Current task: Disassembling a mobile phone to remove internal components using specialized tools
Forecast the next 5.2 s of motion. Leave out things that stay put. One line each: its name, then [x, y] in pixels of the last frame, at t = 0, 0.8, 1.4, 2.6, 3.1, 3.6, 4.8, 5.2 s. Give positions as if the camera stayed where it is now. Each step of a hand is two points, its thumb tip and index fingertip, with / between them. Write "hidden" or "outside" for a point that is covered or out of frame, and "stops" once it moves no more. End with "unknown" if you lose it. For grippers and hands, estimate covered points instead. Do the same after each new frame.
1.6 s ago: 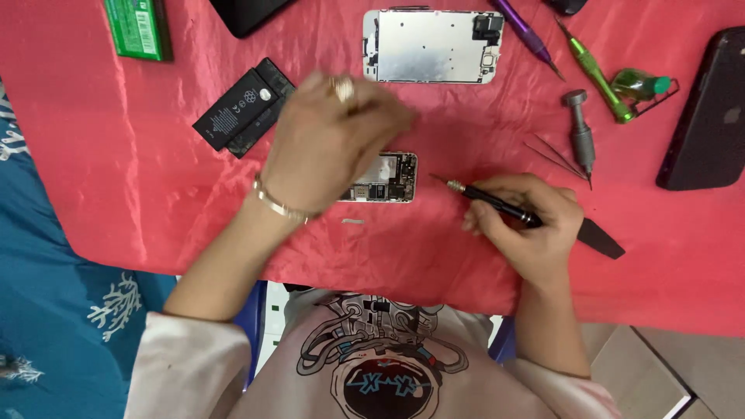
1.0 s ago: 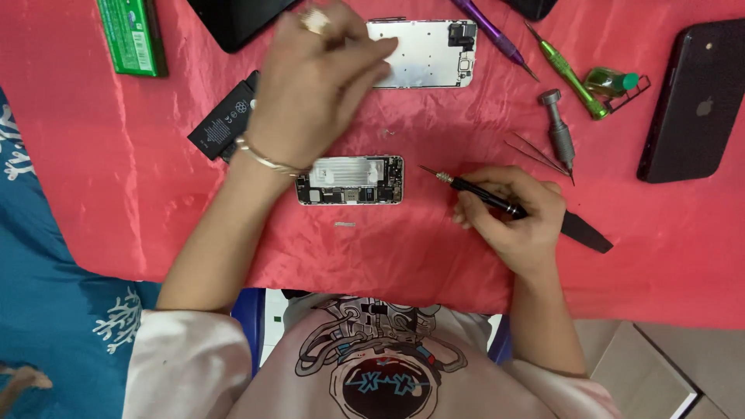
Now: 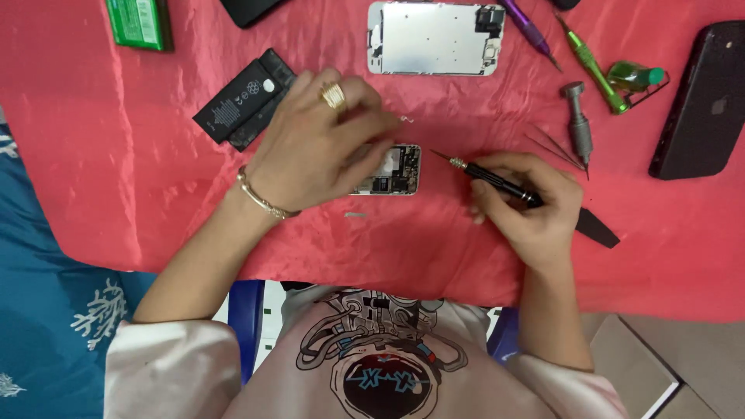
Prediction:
black precision screwdriver: [494, 179] [464, 173] [436, 160] [430, 153] [431, 152] [435, 152] stops
opened white phone body: [384, 170] [362, 170] [358, 178] stops
left hand: [393, 137]/[393, 123] [382, 152]/[373, 153] [377, 155]/[374, 156] [393, 153]/[404, 159] stops
right hand: [474, 181]/[481, 167] [448, 170]/[450, 164] [427, 159]/[464, 168] [422, 157]/[441, 149] [428, 158]/[447, 154] [434, 160]/[443, 147] [437, 165]/[427, 144] [444, 160]/[431, 151]

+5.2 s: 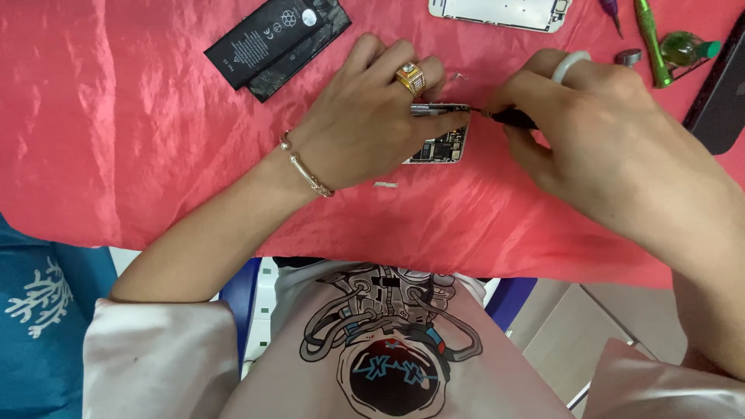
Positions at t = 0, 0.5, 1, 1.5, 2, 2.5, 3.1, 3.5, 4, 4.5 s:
black precision screwdriver: [512, 118] [552, 123] [606, 132] [625, 152] [594, 203] [583, 202] stops
opened white phone body: [435, 137] [443, 139] [435, 121] stops
tiny metal phone part: [459, 77] [459, 77] [470, 73] [479, 103] [490, 153] [490, 157] stops
left hand: [456, 112]/[471, 118] [461, 114]/[472, 119] [479, 59]/[464, 70] [487, 107]/[488, 102] [495, 156]/[506, 149] [497, 163]/[506, 145] [493, 166]/[505, 126] [492, 166]/[502, 129] [494, 163]/[496, 150] [497, 164]/[500, 162]
right hand: [523, 123]/[505, 112] [544, 128]/[534, 108] [589, 132]/[589, 122] [602, 145]/[609, 138] [566, 190]/[577, 190] [558, 189]/[567, 189] [557, 187]/[568, 189] [558, 190]/[564, 190] [559, 187]/[569, 189] [564, 188]/[569, 188]

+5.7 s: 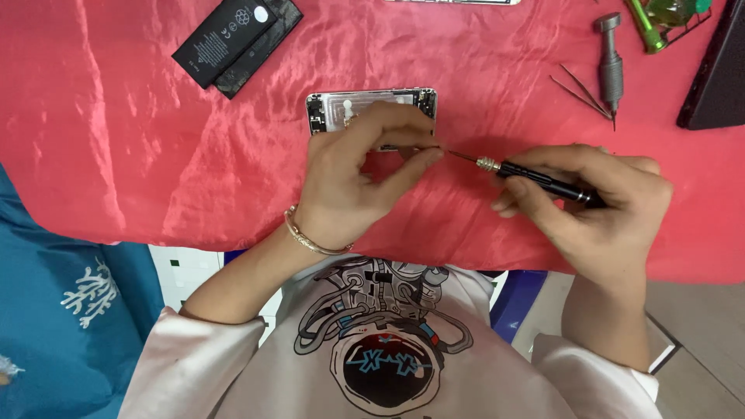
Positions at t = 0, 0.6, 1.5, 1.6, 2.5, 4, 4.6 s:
black precision screwdriver: [533, 177] [534, 176] [524, 165] [523, 164] [521, 164] [573, 153] [562, 146]
tiny metal phone part: [442, 148] [445, 149] [437, 136] [436, 133] [437, 136] hidden hidden
left hand: [437, 154]/[426, 125] [439, 155]/[426, 126] [429, 141]/[424, 128] [427, 138]/[424, 127] [426, 143]/[419, 122] [287, 94]/[280, 100] [292, 77]/[288, 69]
right hand: [507, 171]/[516, 164] [511, 168]/[518, 162] [499, 157]/[506, 156] [497, 158]/[504, 155] [495, 156]/[504, 152] [570, 138]/[576, 129] [561, 151]/[574, 133]

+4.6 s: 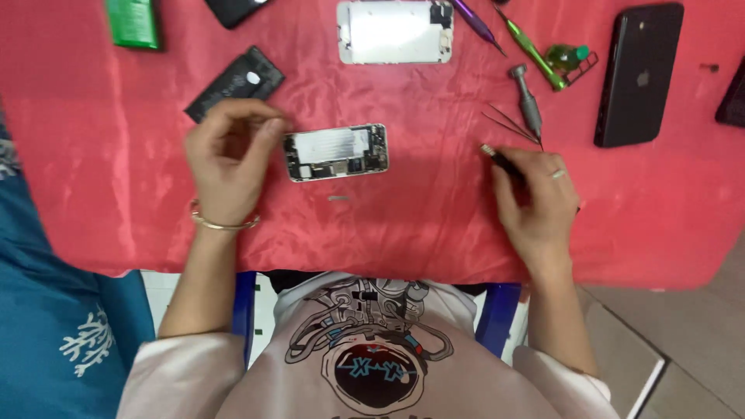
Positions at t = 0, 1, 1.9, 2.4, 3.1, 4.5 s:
black precision screwdriver: [505, 164] hidden [483, 176] stops
opened white phone body: [336, 152] [433, 158] [452, 126] [567, 182] [388, 183] [344, 173]
left hand: [277, 117]/[275, 111] [277, 130]/[275, 128] [272, 130]/[267, 131] [305, 178]/[306, 180] [318, 220]/[317, 220] [266, 194]/[261, 191]
right hand: [496, 164]/[501, 149] [456, 195]/[489, 127] [451, 164]/[489, 69] [621, 209]/[666, 118] [340, 206]/[349, 170] [386, 202]/[389, 153]

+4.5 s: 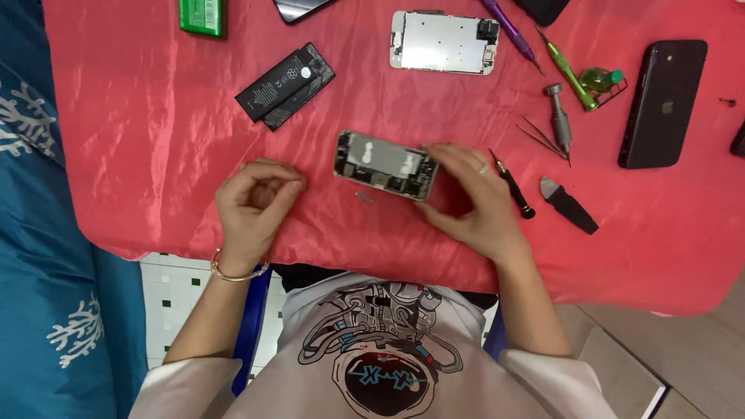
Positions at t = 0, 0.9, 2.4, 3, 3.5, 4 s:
opened white phone body: [385, 166] [403, 163] [393, 163] [359, 122] [405, 122] [407, 133]
thin metal tweezers: [542, 139] [542, 139] [546, 139] [612, 174] [434, 233] [465, 245]
gray stubby screwdriver: [560, 121] [560, 121] [569, 140] [584, 155] stops
left hand: [304, 182]/[300, 178] [405, 170]/[408, 142] [369, 187]/[381, 139] [341, 155]/[333, 108] [384, 151]/[383, 110] [387, 158]/[395, 113]
right hand: [419, 200]/[430, 151] [553, 144]/[582, 111] [559, 159]/[562, 146] [623, 185]/[622, 179] [454, 242]/[457, 232] [476, 249]/[480, 241]

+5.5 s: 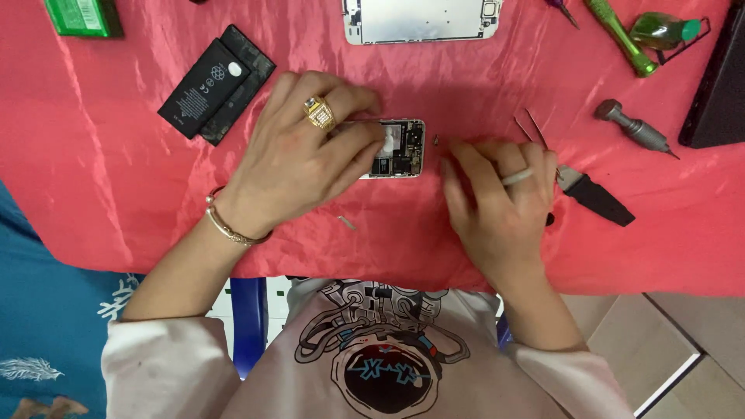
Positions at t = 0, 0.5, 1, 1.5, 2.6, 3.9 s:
opened white phone body: [382, 149] [380, 141] [375, 137] [374, 138] [377, 137] [402, 158]
tiny metal phone part: [435, 140] [435, 137] [419, 128] [418, 128] hidden hidden
left hand: [387, 135]/[373, 133] [387, 128]/[373, 128] [380, 120]/[366, 127] [380, 119]/[365, 126] [380, 123]/[367, 128] [407, 148]/[410, 143]
right hand: [450, 152]/[453, 144] [438, 138]/[438, 133] [417, 126]/[419, 135] [418, 125]/[421, 131] [418, 124]/[421, 127] [459, 137]/[461, 137]

